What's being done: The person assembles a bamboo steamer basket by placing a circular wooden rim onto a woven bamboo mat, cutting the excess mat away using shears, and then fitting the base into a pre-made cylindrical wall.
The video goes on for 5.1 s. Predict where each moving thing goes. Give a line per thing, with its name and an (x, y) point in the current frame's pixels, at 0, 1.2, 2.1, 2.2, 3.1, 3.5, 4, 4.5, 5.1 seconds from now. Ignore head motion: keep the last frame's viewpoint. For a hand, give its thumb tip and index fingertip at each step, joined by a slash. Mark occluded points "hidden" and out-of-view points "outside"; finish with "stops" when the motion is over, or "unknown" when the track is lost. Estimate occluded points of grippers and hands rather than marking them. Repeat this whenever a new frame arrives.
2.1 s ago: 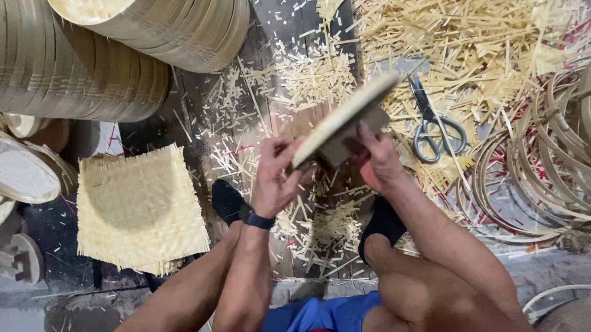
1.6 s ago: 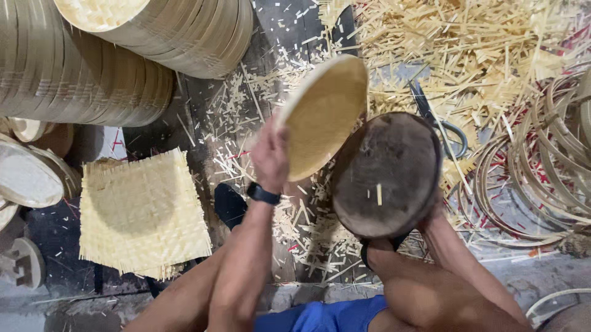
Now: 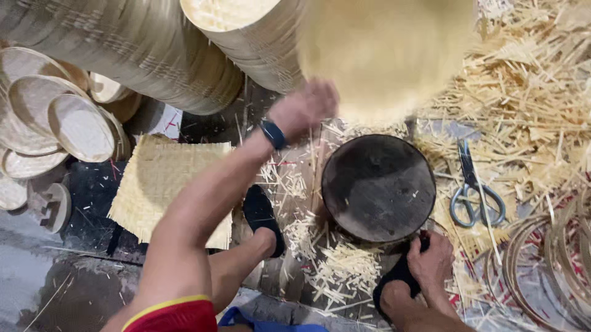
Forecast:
round woven bamboo tray: (383, 51) (237, 6) stops
dark round wooden mold: (379, 188) (380, 185) hidden hidden (342, 158) hidden hidden hidden hidden
woven bamboo mat: (174, 192) (174, 192) (372, 176) (377, 181) (399, 172) (373, 169) (364, 173) (362, 176) (373, 174)
thin bamboo rim hoop: hidden hidden hidden hidden hidden hidden hidden outside (570, 198)
left hand: (319, 101)/(336, 92) (254, 150)/(214, 126) (354, 240)/(370, 222) (364, 248)/(373, 228) (343, 204)/(338, 202) (321, 183)/(314, 179) (314, 179)/(303, 170) (314, 179)/(299, 168) (413, 134)/(414, 112)
right hand: (416, 239)/(425, 233) (419, 220)/(424, 221) (437, 199)/(425, 202) (423, 200)/(429, 207) (361, 208)/(369, 181) (360, 210)/(366, 183) (544, 206)/(581, 194) outside outside

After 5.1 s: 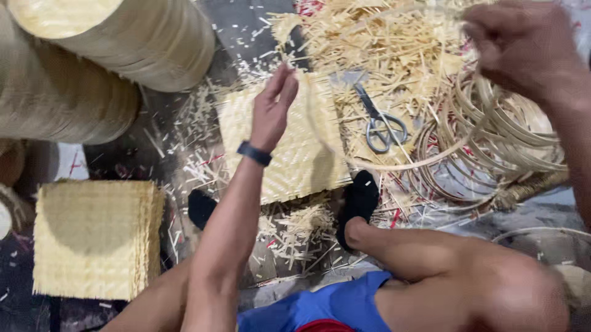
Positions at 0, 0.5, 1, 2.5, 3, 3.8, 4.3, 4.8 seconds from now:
thin bamboo rim hoop: (397, 88) (321, 105) (311, 106) (283, 148) (285, 149) (285, 152) stops
left hand: (289, 84)/(285, 70) (221, 104)/(231, 122) (220, 125)/(231, 142) (234, 166)/(227, 164) (238, 167)/(230, 165) (264, 110)/(261, 102) (261, 105)/(262, 106) (264, 107)/(264, 107)
right hand: (469, 30)/(471, 32) (390, 45)/(393, 79) (390, 65)/(386, 95) (325, 134)/(328, 128) (326, 134)/(328, 129) (271, 206)/(262, 177) (275, 195)/(263, 178) (270, 204)/(264, 182)

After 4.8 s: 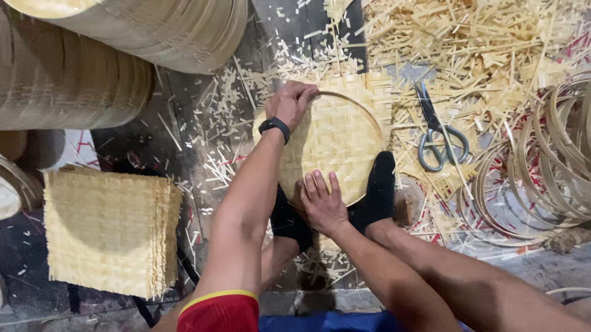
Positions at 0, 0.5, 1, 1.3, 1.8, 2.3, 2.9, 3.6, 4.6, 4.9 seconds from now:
dark round wooden mold: hidden hidden hidden hidden hidden hidden hidden (343, 158) (330, 168) (318, 176)
woven bamboo mat: (328, 146) (324, 153) (325, 154) (323, 154) (327, 160) (325, 148) (325, 149) (394, 89) (379, 199) (362, 219)
thin bamboo rim hoop: (328, 150) (324, 155) (325, 156) (323, 156) (331, 158) (325, 149) (325, 150) (341, 156) (329, 166) (318, 174)
large metal shears: (437, 129) (437, 129) (437, 129) (437, 129) (437, 129) (437, 129) (437, 129) (437, 129) (430, 148) (421, 175)
left hand: (315, 91)/(314, 90) (316, 90)/(310, 98) (318, 89)/(308, 99) (313, 86)/(307, 95) (278, 115)/(277, 136) (255, 123)/(255, 128) (261, 160)/(259, 160) (243, 136)/(260, 140) (357, 168)/(307, 140) (344, 178)/(293, 138)
right hand: (305, 206)/(303, 182) (344, 90)/(354, 106) (362, 97)/(362, 116) (351, 88)/(351, 91) (280, 101)/(310, 112) (399, 89)/(403, 83) (403, 183)/(411, 178) (443, 129)/(414, 133) (425, 180)/(432, 171) (411, 191)/(424, 185)

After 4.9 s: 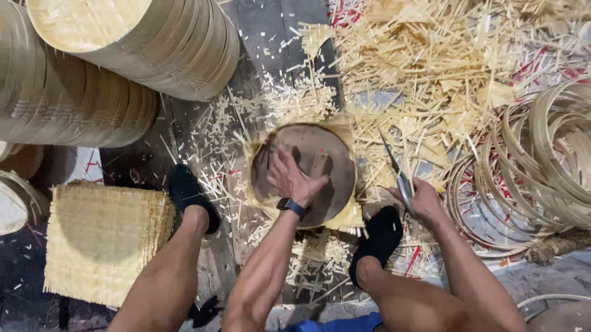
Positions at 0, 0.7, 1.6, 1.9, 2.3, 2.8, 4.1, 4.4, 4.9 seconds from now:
dark round wooden mold: (303, 175) (303, 178) (315, 176) (315, 180) (316, 179) (315, 185) (310, 196) (311, 196) (303, 198)
woven bamboo mat: (345, 216) (324, 233) (353, 221) (353, 225) (345, 229) (323, 244) (332, 144) (333, 144) (248, 221)
thin bamboo rim hoop: (303, 175) (304, 178) (315, 176) (315, 179) (316, 179) (315, 185) (310, 196) (311, 196) (303, 198)
large metal shears: (400, 177) (349, 172) (385, 177) (378, 174) (372, 157) (373, 163) (363, 175) (370, 172) (370, 172)
left hand: (327, 177)/(279, 141) (327, 197)/(302, 145) (343, 181)/(298, 146) (339, 186)/(298, 147) (338, 192)/(304, 146) (331, 206)/(313, 152) (335, 192)/(333, 175) (336, 194)/(334, 177) (335, 209)/(330, 194)
right hand: (391, 191)/(403, 186) (340, 175)/(350, 186) (390, 188)/(403, 185) (381, 180)/(396, 181) (381, 170)/(395, 163) (378, 177)/(396, 170) (363, 185)/(385, 177) (371, 181)/(390, 176) (375, 179)/(391, 176)

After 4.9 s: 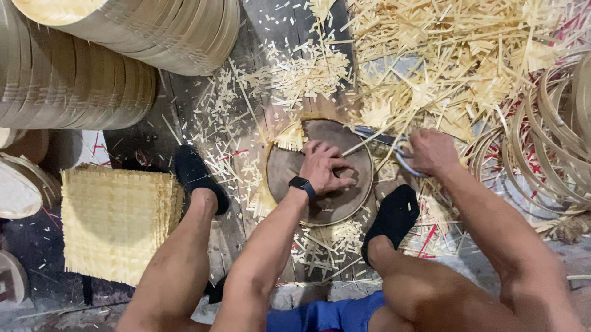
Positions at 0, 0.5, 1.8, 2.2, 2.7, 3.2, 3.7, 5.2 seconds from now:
woven bamboo mat: (264, 196) (262, 188) (274, 122) (286, 116) (317, 110) (348, 113) (363, 131) hidden
large metal shears: (392, 142) (379, 139) (387, 140) (370, 132) (373, 133) (382, 137) (394, 145) (445, 104)
left hand: (353, 182)/(348, 167) (356, 168)/(312, 149) (333, 191)/(331, 151) (328, 191)/(339, 157) (324, 199)/(344, 172) (320, 201)/(344, 188) (318, 204)/(334, 198) (323, 140)/(309, 131)
right hand: (398, 150)/(416, 145) (388, 148)/(405, 133) (389, 141)/(403, 135) (387, 129)/(397, 128) (392, 142)/(405, 141) (397, 136)/(405, 141) (395, 143)/(402, 140) (434, 117)/(451, 119)

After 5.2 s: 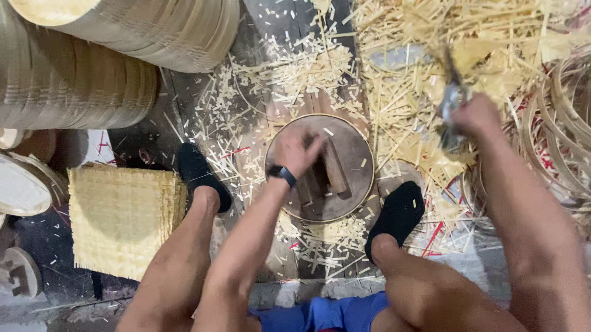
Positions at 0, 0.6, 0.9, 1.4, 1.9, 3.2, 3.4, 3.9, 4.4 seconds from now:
dark round wooden mold: (319, 168) (326, 170) (325, 170) (322, 168) (324, 167) (340, 138) (345, 141) (387, 170) (332, 204)
woven bamboo mat: hidden hidden hidden hidden hidden (330, 117) (338, 117) (276, 120) (313, 141)
thin bamboo rim hoop: (319, 168) (326, 170) (325, 170) (322, 168) (323, 167) (333, 123) (341, 122) (276, 120) (313, 141)
large metal shears: (452, 100) (433, 108) stops
left hand: (325, 141)/(311, 131) (342, 116)/(334, 113) (292, 119)/(288, 124) (273, 155)/(270, 155) (275, 179)/(275, 185) (304, 166)/(295, 137) (304, 154)/(299, 132) (206, 107)/(218, 121) (249, 117)/(250, 117)
right hand: (441, 114)/(459, 115) (373, 157)/(377, 161) (373, 164)/(378, 165) (372, 167)/(374, 167) (373, 164)/(375, 164) (335, 144)/(337, 142) (348, 151)/(348, 145) (405, 159)/(383, 155) (379, 172)/(374, 174)

